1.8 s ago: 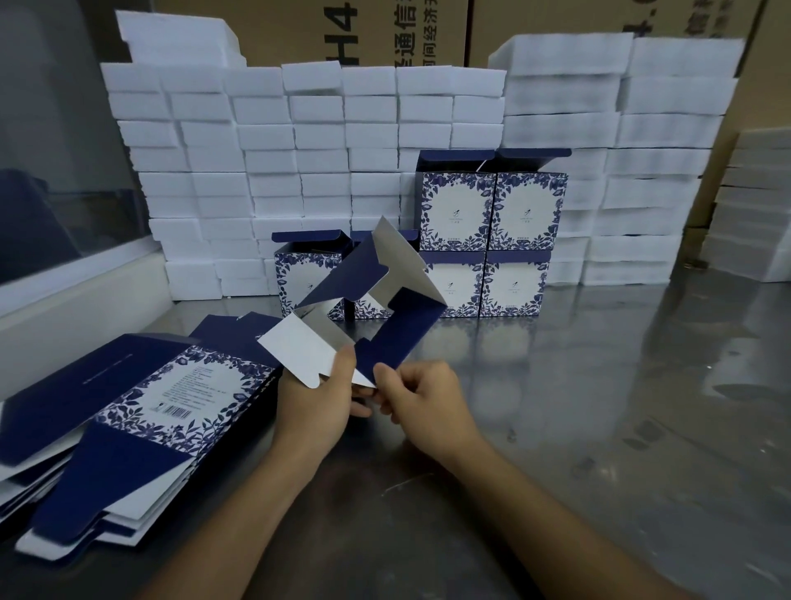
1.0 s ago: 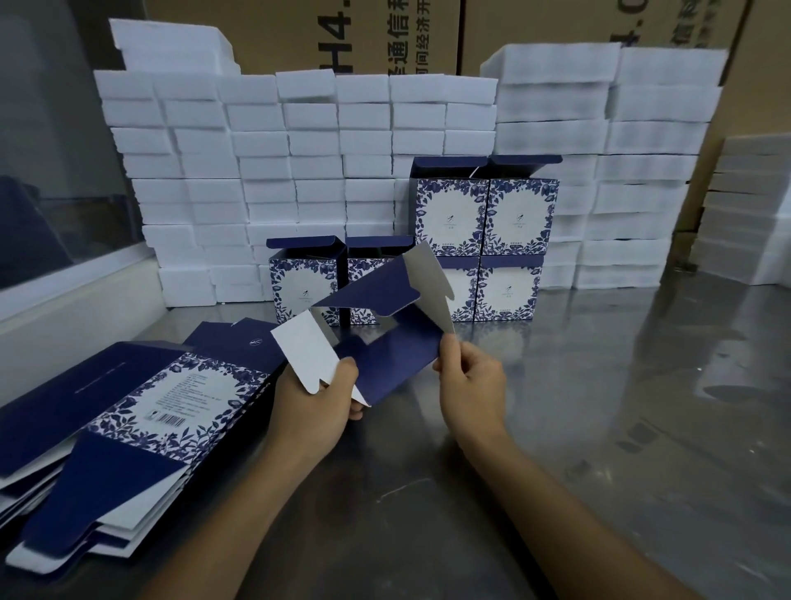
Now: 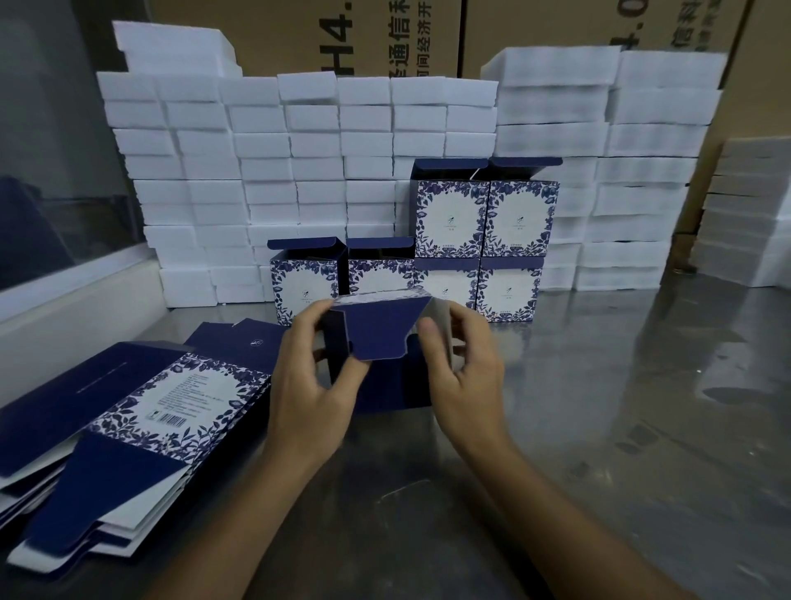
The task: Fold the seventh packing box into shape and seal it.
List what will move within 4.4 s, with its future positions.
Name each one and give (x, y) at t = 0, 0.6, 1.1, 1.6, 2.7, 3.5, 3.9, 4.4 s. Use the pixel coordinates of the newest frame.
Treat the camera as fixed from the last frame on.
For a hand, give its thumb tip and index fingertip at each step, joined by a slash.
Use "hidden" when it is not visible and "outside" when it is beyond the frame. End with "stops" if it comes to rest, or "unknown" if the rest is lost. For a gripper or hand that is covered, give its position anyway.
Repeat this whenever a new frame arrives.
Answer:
navy floral packing box: (386, 350) (373, 352) (368, 352) (366, 349) (379, 359) (383, 354) (384, 355) (376, 357)
left hand: (372, 348)/(344, 301) (349, 328)/(330, 340) (361, 339)/(337, 336) (359, 347)/(336, 332) (334, 348)/(323, 381) (351, 402)/(325, 427) (353, 368)/(345, 352) (345, 350)/(346, 329)
right hand: (431, 319)/(431, 305) (420, 333)/(423, 339) (409, 358)/(415, 376) (410, 387)/(421, 392) (421, 320)/(425, 354) (423, 319)/(424, 349) (441, 322)/(416, 335) (411, 340)/(407, 337)

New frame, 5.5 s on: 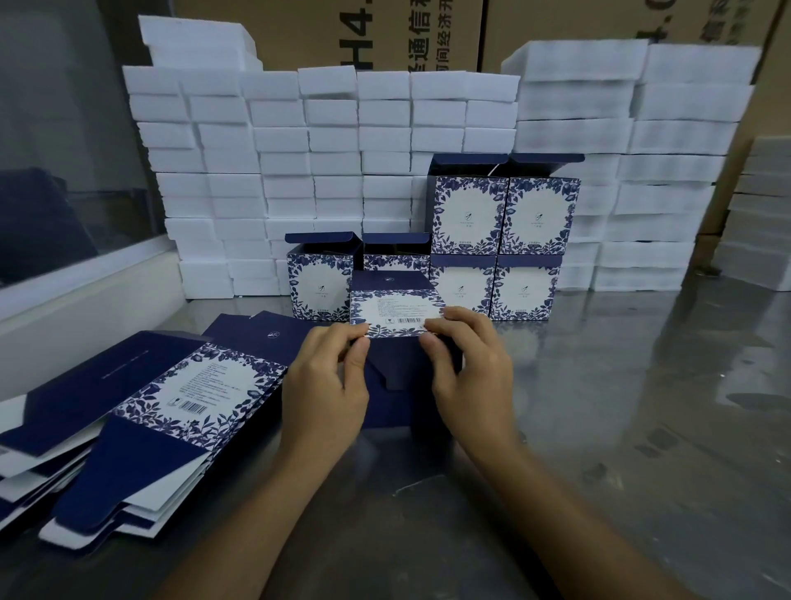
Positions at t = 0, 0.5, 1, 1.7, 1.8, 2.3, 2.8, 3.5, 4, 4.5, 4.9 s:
navy floral packing box: (397, 351) (396, 350) (391, 355) (382, 319) (389, 327) (380, 337) (410, 340) (386, 311) (401, 324) (418, 333) (407, 330)
left hand: (358, 338)/(365, 329) (377, 359)/(347, 316) (375, 374)/(340, 318) (372, 355)/(343, 325) (343, 340)/(343, 339) (377, 362)/(340, 337) (414, 396)/(357, 326) (389, 393)/(307, 299) (392, 404)/(328, 294) (407, 411)/(348, 295) (418, 409)/(340, 294)
right hand: (429, 335)/(431, 328) (439, 335)/(443, 318) (403, 369)/(426, 322) (410, 362)/(427, 355) (415, 364)/(431, 359) (434, 338)/(430, 342) (468, 316)/(431, 337) (397, 344)/(402, 406) (434, 336)/(444, 389) (472, 338)/(478, 373) (474, 320)/(472, 347)

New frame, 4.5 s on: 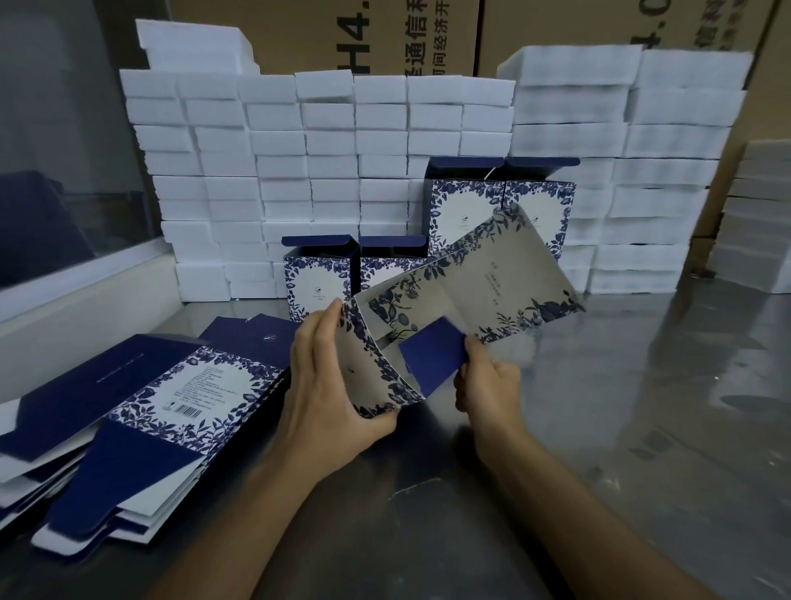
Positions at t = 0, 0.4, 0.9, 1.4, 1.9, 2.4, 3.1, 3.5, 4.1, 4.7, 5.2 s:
navy floral packing box: (414, 336) (403, 333) (398, 349) (393, 353) (378, 355) (380, 342) (380, 342) (381, 345) (387, 366) (374, 346) (382, 342)
left hand: (403, 414)/(343, 298) (414, 412)/(336, 298) (396, 366)/(353, 316) (341, 324)/(354, 333) (342, 316)/(339, 320) (333, 336)/(315, 371) (323, 332)/(332, 360) (307, 336)/(313, 359) (337, 328)/(338, 325) (332, 314)/(329, 314) (337, 317)/(332, 338)
right hand: (468, 341)/(474, 376) (469, 323)/(467, 351) (444, 318)/(451, 287) (432, 333)/(432, 294) (418, 336)/(418, 297) (442, 300)/(415, 305) (438, 321)/(433, 303) (452, 311)/(430, 321) (440, 321)/(449, 326) (437, 326)/(427, 333) (439, 313)/(405, 322)

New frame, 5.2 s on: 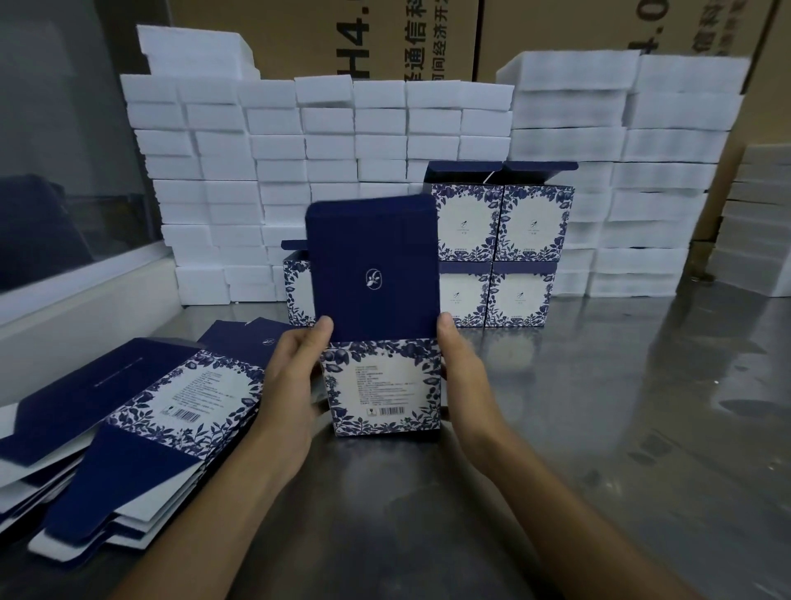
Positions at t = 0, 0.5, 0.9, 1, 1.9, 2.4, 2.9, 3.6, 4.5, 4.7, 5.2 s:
navy floral packing box: (381, 346) (410, 323) (399, 312) (387, 305) (391, 317) (390, 315) (392, 319) (354, 326) (407, 370) (401, 369) (398, 369)
left hand: (335, 322)/(331, 343) (370, 344)/(387, 360) (390, 362)/(404, 346) (383, 359)/(394, 341) (382, 374)/(396, 363) (367, 367)/(382, 351) (330, 346)/(332, 325) (327, 324)/(307, 313) (394, 350)/(388, 323) (378, 347)/(381, 325) (363, 343)/(375, 335)
right hand: (437, 318)/(403, 327) (459, 322)/(449, 320) (423, 321)/(456, 304) (392, 336)/(433, 309) (435, 329)/(431, 321) (481, 305)/(441, 320) (425, 340)/(447, 323) (398, 393)/(395, 408) (430, 329)/(425, 328) (393, 345)/(385, 333) (413, 341)/(418, 336)

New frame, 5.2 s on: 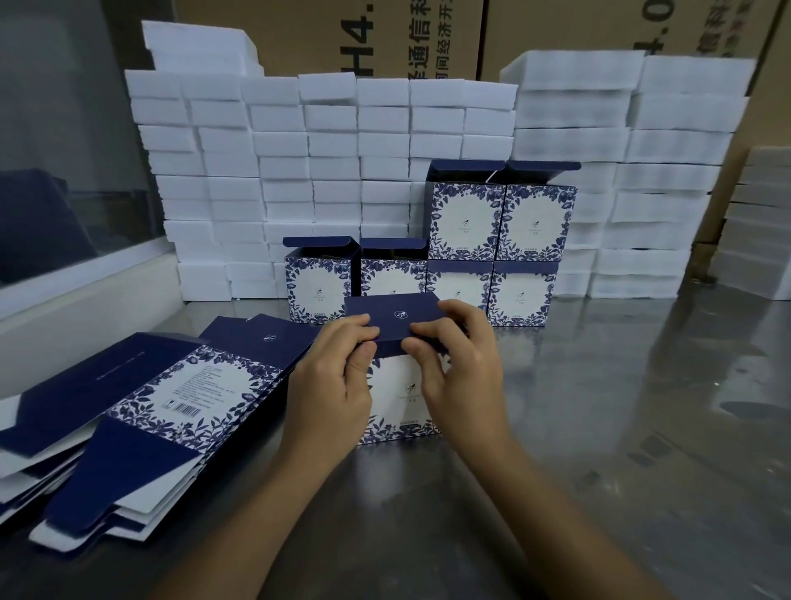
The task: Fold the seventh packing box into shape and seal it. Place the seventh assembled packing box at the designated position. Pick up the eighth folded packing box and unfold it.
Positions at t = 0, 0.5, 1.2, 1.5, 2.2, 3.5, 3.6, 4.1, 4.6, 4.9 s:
navy floral packing box: (398, 366) (393, 363) (386, 350) (364, 350) (357, 199) (384, 211) stops
navy floral packing box: (161, 393) (161, 393) (161, 393) (161, 393) (161, 393) (161, 393) (161, 393) (157, 400) (159, 391) (180, 326)
left hand: (363, 340)/(375, 332) (350, 339)/(363, 331) (359, 348)/(364, 327) (356, 341)/(356, 317) (332, 374)/(327, 396) (344, 371)/(333, 392) (335, 364)/(329, 379) (276, 384)/(225, 381) (254, 392)/(247, 349) (271, 378)/(288, 299)
right hand: (413, 338)/(418, 334) (438, 332)/(429, 324) (355, 394)/(425, 303) (346, 404)/(431, 308) (360, 224)/(429, 160) (433, 358)/(427, 368) (440, 366)/(433, 377) (437, 371)/(434, 384) (432, 373)/(429, 387) (421, 370)/(418, 386)

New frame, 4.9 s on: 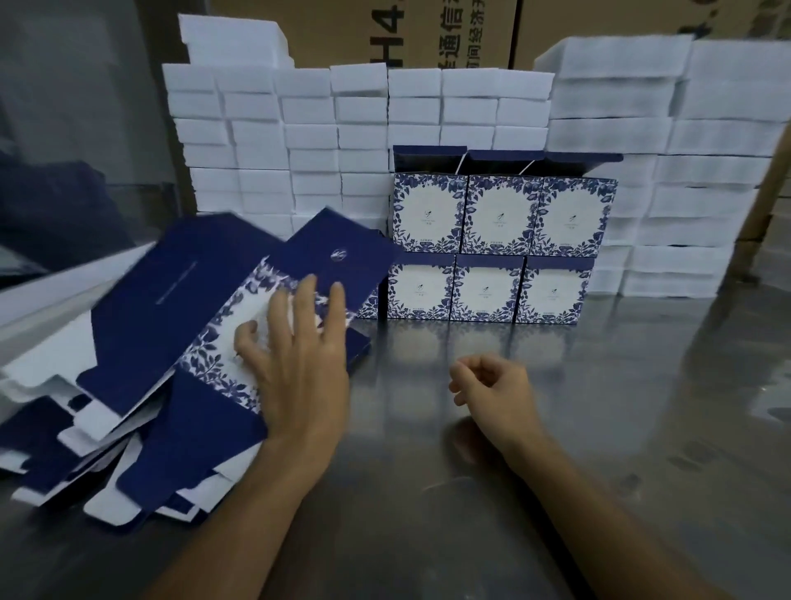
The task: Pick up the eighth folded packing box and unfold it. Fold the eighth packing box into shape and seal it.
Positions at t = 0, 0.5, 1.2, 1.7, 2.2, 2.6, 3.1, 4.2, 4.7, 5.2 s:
navy floral packing box: (222, 315) (353, 312) (447, 341) (435, 301) (416, 307) (419, 339) (414, 328) (433, 317) (436, 323) (426, 308)
left hand: (306, 369)/(323, 291) (417, 391)/(436, 323) (343, 365)/(345, 313) unknown
right hand: (452, 365)/(450, 381) (449, 335)/(414, 336) (537, 325)/(527, 318) (471, 313)/(504, 272) (452, 332)/(466, 291) (459, 327)/(458, 291) (494, 318)/(496, 323) (481, 326)/(480, 325) (482, 330)/(499, 355) (409, 357)/(409, 403)

